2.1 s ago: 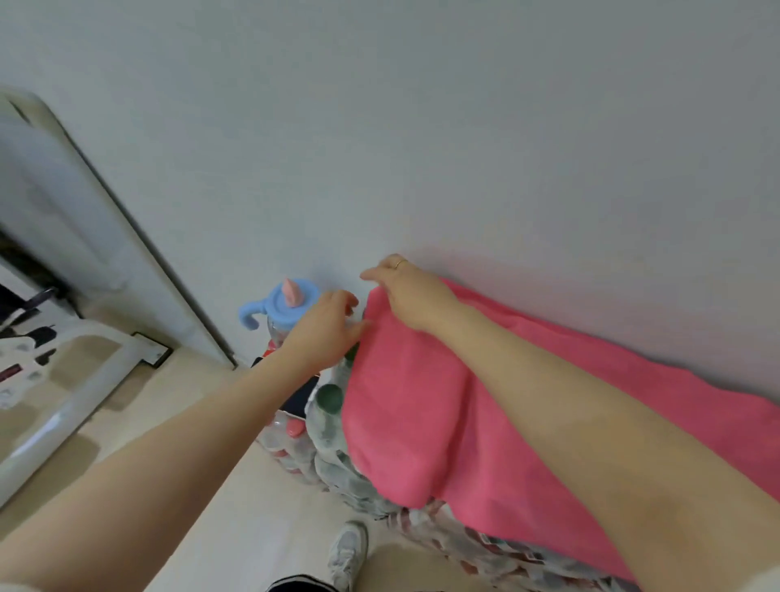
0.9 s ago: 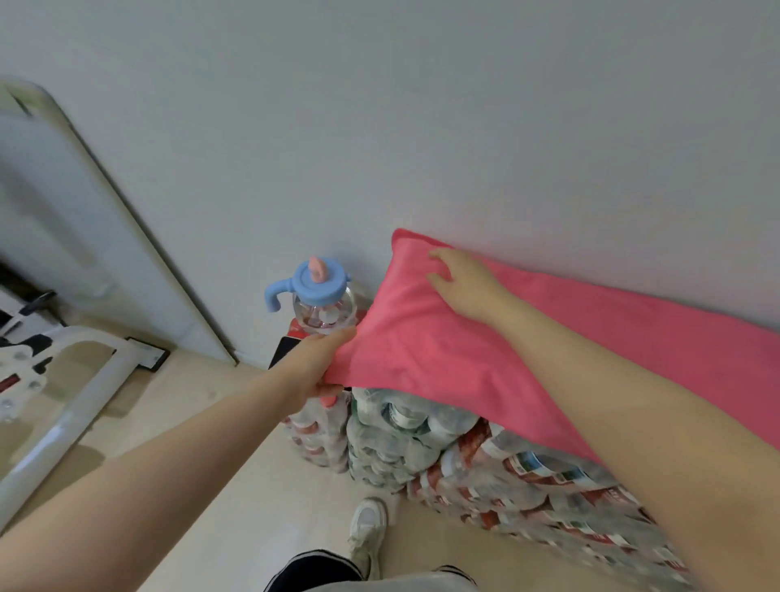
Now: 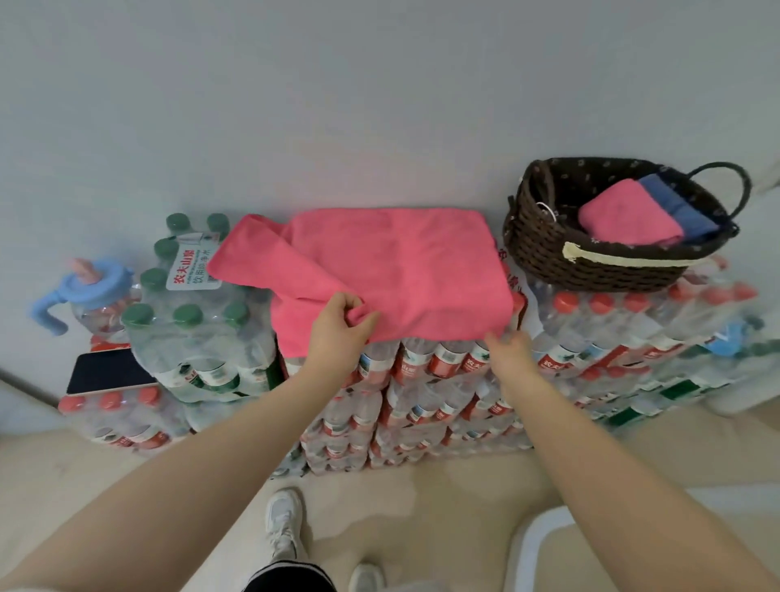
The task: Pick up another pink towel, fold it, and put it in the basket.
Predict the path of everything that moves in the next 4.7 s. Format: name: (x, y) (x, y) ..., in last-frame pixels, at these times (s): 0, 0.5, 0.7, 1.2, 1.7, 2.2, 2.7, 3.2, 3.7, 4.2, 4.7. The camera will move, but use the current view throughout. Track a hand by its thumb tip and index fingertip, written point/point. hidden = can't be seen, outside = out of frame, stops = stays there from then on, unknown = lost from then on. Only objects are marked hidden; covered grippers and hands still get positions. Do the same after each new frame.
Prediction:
pink towel: (390, 271) (395, 277) (372, 264) (342, 261) (343, 262) (375, 322) (327, 449) (299, 513) (358, 330) (374, 292) (370, 291)
left hand: (373, 313)/(357, 320) (373, 298)/(379, 295) (380, 292)/(383, 293) (364, 300)/(364, 304) (356, 297)/(362, 306) (321, 282)/(305, 282) (125, 463)/(118, 452) (115, 468)/(119, 460) (255, 279)/(251, 255) (285, 201)/(289, 204) (344, 233)/(328, 209)
right hand: (486, 335)/(496, 335) (494, 323)/(497, 322) (447, 283)/(449, 281) (373, 302)/(367, 289) (389, 337)/(364, 304) (439, 355)/(422, 344) (448, 486)/(433, 473) (460, 451)/(443, 454) (462, 259)/(456, 256) (450, 193)/(452, 197) (385, 222)/(398, 193)

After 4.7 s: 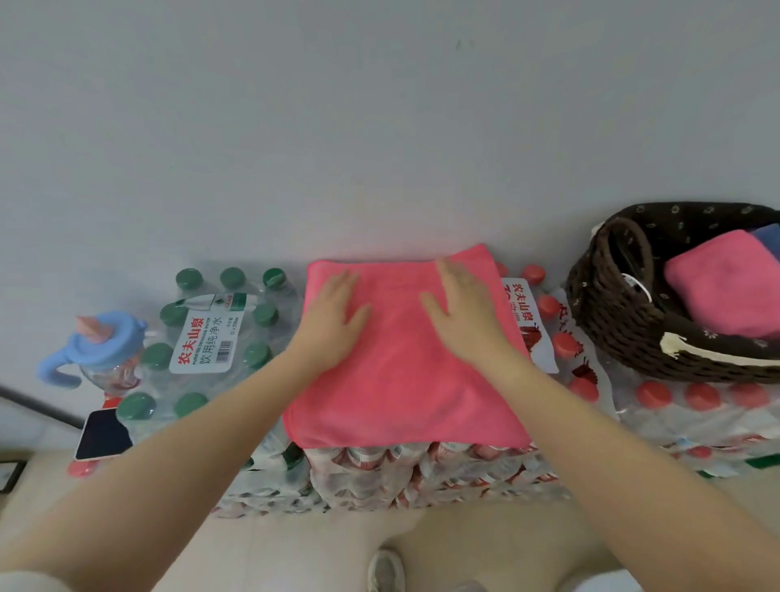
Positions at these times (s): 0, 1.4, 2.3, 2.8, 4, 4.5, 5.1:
pink towel: (402, 360) (411, 407) (417, 353) (415, 350) (415, 357) (410, 339) (405, 336)
left hand: (373, 303)/(354, 269) (265, 468)/(282, 423) (312, 325)/(322, 332) (313, 338)/(310, 356) (371, 352)/(332, 350) (345, 285)/(340, 291) (393, 301)/(382, 283)
right hand: (423, 290)/(439, 251) (563, 482)/(550, 479) (531, 325)/(512, 332) (526, 340)/(533, 354) (481, 349)/(490, 344) (488, 284)/(493, 297) (426, 296)/(428, 268)

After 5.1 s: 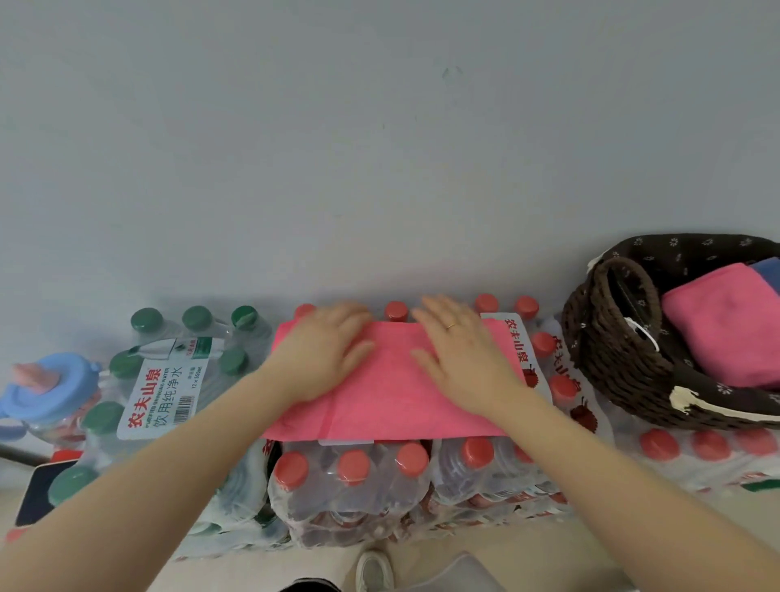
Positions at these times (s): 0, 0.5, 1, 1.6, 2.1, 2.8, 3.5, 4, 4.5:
pink towel: (390, 385) (406, 383) (382, 377) (341, 382) (338, 382) (384, 379) (398, 377) (397, 366) (390, 361)
left hand: (376, 347)/(365, 321) (380, 371)/(347, 307) (477, 411)/(457, 326) (322, 344)/(308, 309) (301, 352)/(305, 360) (409, 336)/(403, 328) (399, 408)/(425, 351) (370, 406)/(410, 330) (353, 384)/(402, 328)
right hand: (412, 343)/(414, 306) (502, 353)/(524, 340) (472, 345)/(472, 346) (368, 344)/(376, 326) (329, 365)/(364, 320) (420, 320)/(373, 333) (420, 397)/(429, 388) (345, 391)/(382, 356) (365, 400)/(416, 353)

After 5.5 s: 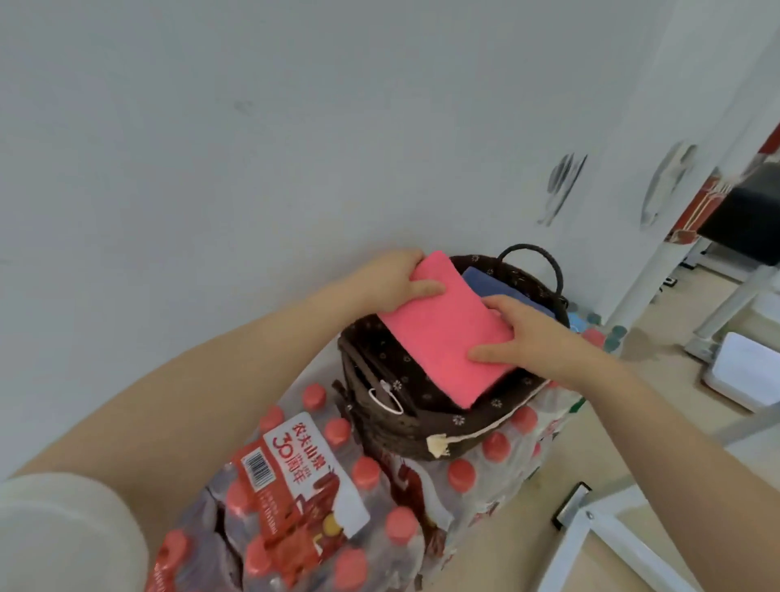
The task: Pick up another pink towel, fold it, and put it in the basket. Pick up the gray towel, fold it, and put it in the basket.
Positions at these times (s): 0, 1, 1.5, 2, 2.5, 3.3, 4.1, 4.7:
pink towel: (448, 327) (472, 318) (477, 289) (495, 285) (481, 274) hidden hidden hidden
left hand: (443, 280)/(426, 271) (441, 326)/(473, 282) (440, 309)/(455, 265) (415, 406)/(427, 383) (424, 337)/(415, 337) unknown
right hand: (461, 351)/(467, 293) (472, 348)/(485, 291) (470, 337)/(457, 332) (468, 392)/(422, 343) (425, 333)/(405, 315) unknown

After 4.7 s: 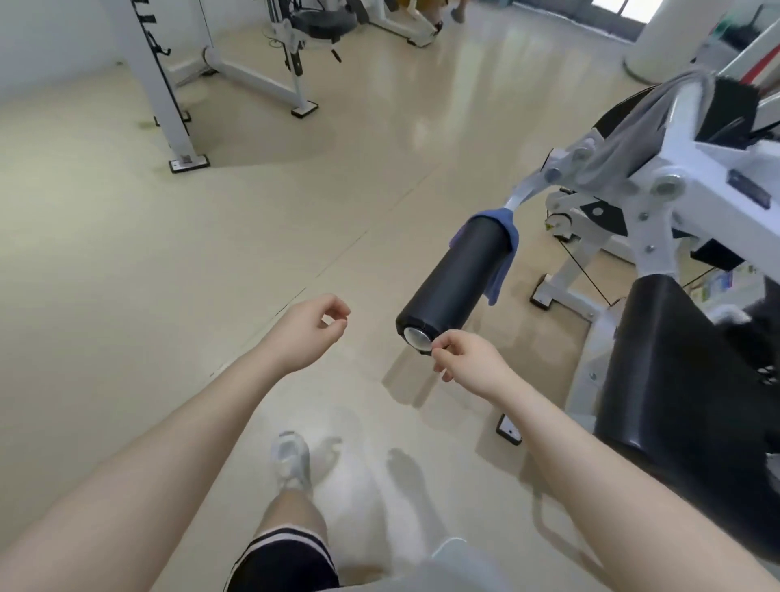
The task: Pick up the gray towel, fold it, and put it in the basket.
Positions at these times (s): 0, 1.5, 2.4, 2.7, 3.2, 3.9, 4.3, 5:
gray towel: (634, 137) (640, 118) (596, 92) (556, 122) (432, 190) (322, 348) outside hidden
left hand: (341, 316)/(350, 315) (643, 59)/(673, 56) (630, 14)/outside (597, 48)/(608, 39) (475, 82)/(472, 103) (334, 288)/(354, 275) outside unknown
right hand: (438, 348)/(430, 352) (669, 53)/(675, 52) (644, 17)/(661, 3) (617, 40)/(611, 46) (471, 100)/(479, 97) (326, 289)/(315, 338) outside unknown

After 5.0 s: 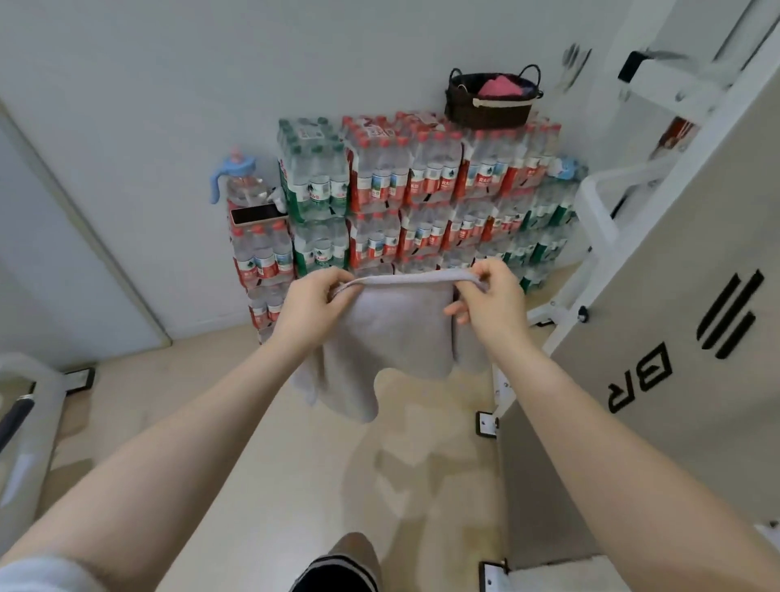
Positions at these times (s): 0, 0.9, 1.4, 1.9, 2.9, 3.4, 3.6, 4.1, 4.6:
gray towel: (390, 332) (380, 125) (382, 127) (392, 142) (385, 123) (367, 113) (353, 109) (350, 118) (360, 123)
left hand: (353, 280)/(354, 280) (329, 100)/(335, 96) (324, 93)/(328, 83) (389, 123)/(386, 114) (336, 121)/(320, 120) (292, 96)/(297, 100) (281, 83)/(288, 84) (274, 120)/(280, 131) (268, 133)/(269, 136)
right hand: (464, 274)/(469, 281) (426, 100)/(431, 98) (401, 87)/(403, 88) (413, 104)/(415, 109) (326, 124)/(314, 119) (305, 95)/(304, 93) (293, 77)/(293, 76) (283, 121)/(284, 118) (306, 120)/(311, 115)

